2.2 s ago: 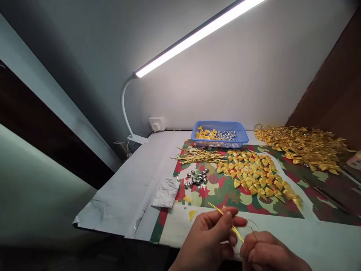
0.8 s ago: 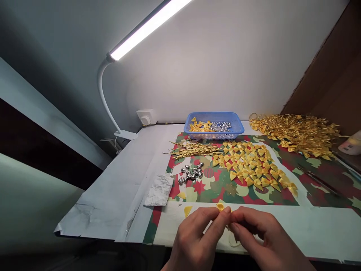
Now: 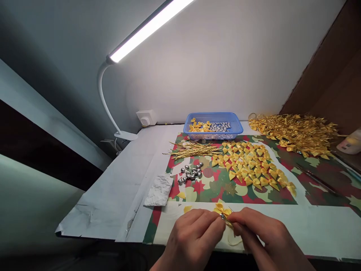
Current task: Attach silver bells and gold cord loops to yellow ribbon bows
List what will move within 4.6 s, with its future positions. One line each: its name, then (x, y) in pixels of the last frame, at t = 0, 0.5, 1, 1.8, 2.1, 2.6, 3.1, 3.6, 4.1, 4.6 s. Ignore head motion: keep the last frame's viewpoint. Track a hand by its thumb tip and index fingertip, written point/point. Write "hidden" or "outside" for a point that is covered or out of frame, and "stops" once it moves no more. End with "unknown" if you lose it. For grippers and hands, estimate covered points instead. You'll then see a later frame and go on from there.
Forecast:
yellow ribbon bow with silver bell: (223, 213) (223, 213) (223, 214) (227, 217) (226, 213) (226, 214) (224, 213) (223, 213) (223, 217) (227, 224)
thin gold cord: (229, 224) (228, 226) (228, 226) (229, 226) (231, 229) (229, 232) (231, 236) (219, 225) (221, 233) (222, 236)
left hand: (222, 230)/(227, 232) (220, 228)/(226, 229) (218, 223)/(226, 224) (227, 236)/(229, 224) (226, 225)/(230, 228) (230, 220)/(230, 231) (226, 230)/(231, 242) (216, 224)/(218, 236) (222, 222)/(226, 232) (223, 229)/(228, 239)
right hand: (237, 224)/(230, 233) (230, 223)/(229, 240) (231, 220)/(225, 232) (235, 218)/(233, 230) (235, 219)/(233, 229) (238, 223)/(230, 218) (237, 225)/(237, 238) (234, 210)/(231, 216) (235, 216)/(229, 227) (238, 214)/(228, 221)

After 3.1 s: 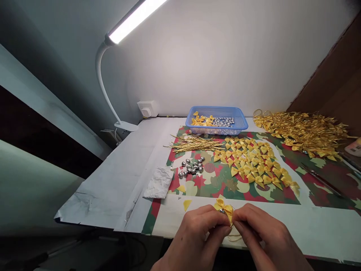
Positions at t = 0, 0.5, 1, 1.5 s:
yellow ribbon bow with silver bell: (225, 209) (223, 208) (223, 213) (228, 221)
thin gold cord: (231, 232) (219, 221) (221, 229) (223, 232)
left hand: (226, 226)/(231, 238) (216, 220)/(218, 232) (223, 217)/(226, 229) (223, 225)/(228, 235)
right hand: (237, 222)/(237, 234) (235, 206)/(231, 212) (236, 213)/(229, 223) (240, 211)/(229, 218)

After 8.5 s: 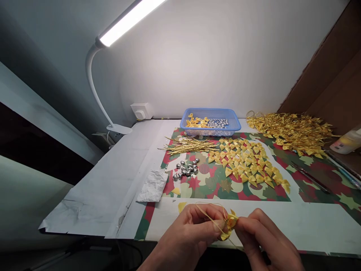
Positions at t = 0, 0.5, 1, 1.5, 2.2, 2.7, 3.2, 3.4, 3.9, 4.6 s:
yellow ribbon bow with silver bell: (230, 224) (228, 225) (230, 225) (228, 220) (220, 208) (206, 193) (221, 218) (220, 218) (221, 214) (223, 218)
thin gold cord: (215, 224) (215, 224) (213, 224) (212, 222) (206, 219) (210, 206) (228, 236) (223, 236) (217, 224) (222, 229)
left hand: (229, 229)/(227, 236) (230, 228)/(228, 232) (233, 224)/(228, 234) (228, 220)/(227, 233) (217, 211)/(219, 225) (204, 197)/(207, 209) (214, 222)/(219, 241) (215, 224)/(224, 239) (222, 231)/(229, 228) (225, 215)/(222, 218)

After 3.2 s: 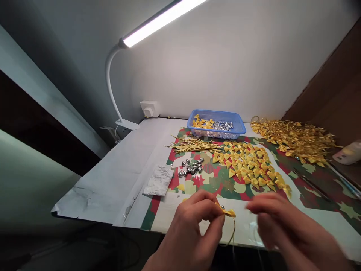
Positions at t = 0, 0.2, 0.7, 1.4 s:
thin gold cord: (233, 228) (228, 228) (222, 216) (228, 222)
left hand: (220, 215)/(224, 232) (221, 216)/(230, 230) (227, 224)/(234, 221) (231, 209)/(228, 211)

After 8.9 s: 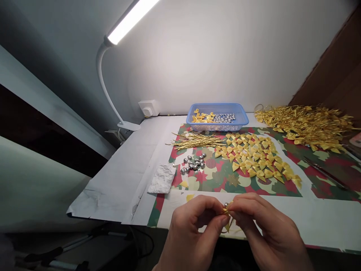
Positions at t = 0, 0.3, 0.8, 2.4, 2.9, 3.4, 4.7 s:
thin gold cord: (228, 224) (229, 224) (229, 224) (217, 216) (220, 216) (228, 218) (231, 224)
left hand: (227, 215)/(227, 217) (227, 217)/(224, 217) (222, 221)/(225, 222) (221, 209)/(218, 214) (221, 208)/(220, 214) (224, 214)/(225, 220) (228, 212)/(226, 215)

